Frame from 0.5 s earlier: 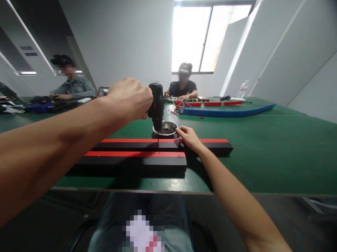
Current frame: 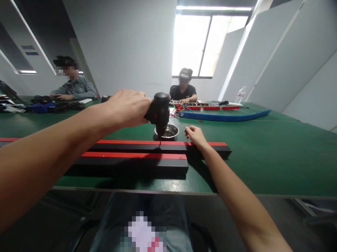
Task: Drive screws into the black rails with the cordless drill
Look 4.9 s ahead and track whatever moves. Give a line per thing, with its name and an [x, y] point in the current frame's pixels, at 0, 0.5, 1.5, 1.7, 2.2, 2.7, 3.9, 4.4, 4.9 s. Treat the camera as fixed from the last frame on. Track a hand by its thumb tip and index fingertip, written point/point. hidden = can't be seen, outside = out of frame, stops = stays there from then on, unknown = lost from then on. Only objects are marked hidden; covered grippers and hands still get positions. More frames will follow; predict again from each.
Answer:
black cordless drill: [159, 112] [151, 120] [136, 135] [135, 135] [135, 134] [134, 134] [138, 137] stops
black rail with red top: [112, 146] [104, 146] [86, 145] [89, 145] stops
right hand: [186, 127]/[186, 132] [221, 136]/[217, 139] [186, 138]/[187, 140] [175, 131]/[177, 132] unknown

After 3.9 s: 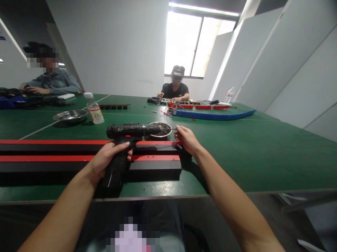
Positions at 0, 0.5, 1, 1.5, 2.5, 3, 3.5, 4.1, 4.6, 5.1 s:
black cordless drill: [126, 137] [126, 136] [126, 137] [126, 137] [126, 135] [118, 116] [138, 110] [159, 104] [156, 103] [124, 115]
left hand: [131, 145]/[131, 150] [131, 145]/[132, 150] [131, 145]/[131, 150] [132, 145]/[131, 150] [132, 141]/[132, 146] [113, 125]/[113, 128] unknown
right hand: [176, 126]/[177, 133] [176, 127]/[178, 133] [175, 127]/[177, 134] [175, 127]/[177, 134] [175, 127]/[177, 135] [174, 127]/[175, 132] [184, 123]/[187, 129] [179, 129]/[180, 133] [181, 129]/[181, 132] [183, 125]/[185, 130]

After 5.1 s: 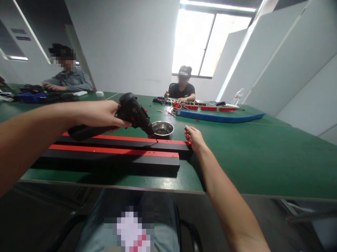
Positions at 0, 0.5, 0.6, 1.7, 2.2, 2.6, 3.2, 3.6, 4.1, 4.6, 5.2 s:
black cordless drill: [131, 113] [130, 124] [130, 127] [128, 128] [130, 129] [135, 131] stops
left hand: [128, 123]/[125, 117] [133, 127]/[136, 133] [132, 129]/[135, 135] [133, 130]/[134, 134] [135, 132]/[135, 137] [137, 136]/[138, 140] stops
right hand: [185, 125]/[187, 130] [175, 125]/[176, 130] [171, 126]/[171, 130] unknown

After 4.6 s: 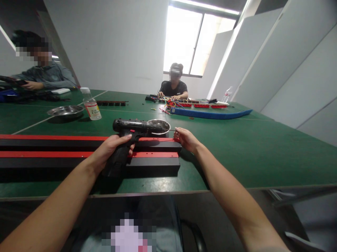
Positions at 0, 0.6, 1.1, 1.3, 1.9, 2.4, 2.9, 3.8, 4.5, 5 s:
black cordless drill: [130, 132] [129, 131] [129, 131] [130, 129] [139, 118] [176, 100] [180, 100] [133, 126] [104, 128] [108, 130]
left hand: [133, 137]/[133, 143] [133, 138]/[133, 142] [132, 139]/[133, 143] [133, 137]/[133, 142] [142, 125]/[135, 129] [167, 117]/[165, 102] [173, 111]/[166, 100] [139, 142]/[135, 140] [114, 134]/[113, 140] [115, 137]/[117, 142]
right hand: [175, 128]/[178, 133] [175, 128]/[178, 134] [175, 128]/[177, 134] [175, 128]/[177, 134] [171, 129]/[173, 134] [171, 132]/[172, 136] [170, 132]/[173, 137] [170, 130]/[172, 133] [154, 132]/[156, 129] [155, 127]/[157, 130]

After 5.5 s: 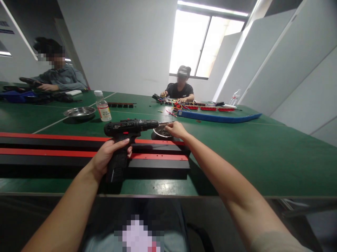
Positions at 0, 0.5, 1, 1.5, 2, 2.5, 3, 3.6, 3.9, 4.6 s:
black cordless drill: [123, 133] [127, 138] [129, 141] [130, 141] [130, 135] [143, 130] [155, 119] [186, 113] [192, 112] [155, 125]
left hand: [130, 141]/[131, 145] [132, 146]/[132, 150] [133, 149]/[131, 154] [134, 150]/[132, 156] [136, 147]/[129, 153] [140, 145]/[141, 134] [143, 130]/[151, 120] [175, 127]/[171, 116] [181, 124]/[176, 112] [152, 140]/[150, 128]

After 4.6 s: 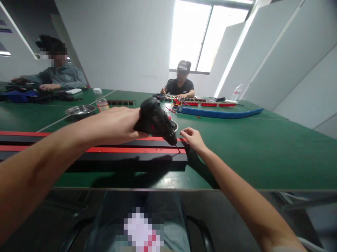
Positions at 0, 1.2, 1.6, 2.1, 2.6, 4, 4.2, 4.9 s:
black cordless drill: [153, 121] [120, 130] [120, 128] [116, 128] [115, 129] [120, 132] [121, 133] [122, 135]
black rail with red top: [87, 157] [59, 158] [69, 158] [75, 157] stops
left hand: [149, 136]/[147, 124] [126, 136]/[125, 140] [125, 135]/[127, 138] [122, 136]/[124, 138] [121, 136]/[123, 138] [123, 139]/[125, 140] [124, 139]/[125, 142] [124, 142]/[125, 143]
right hand: [179, 132]/[180, 134] [162, 168]/[176, 155] [182, 169]/[193, 158] [174, 126]/[176, 127] [163, 131]/[162, 129] [169, 126]/[172, 131] [176, 128]/[178, 135] [179, 131]/[180, 135]

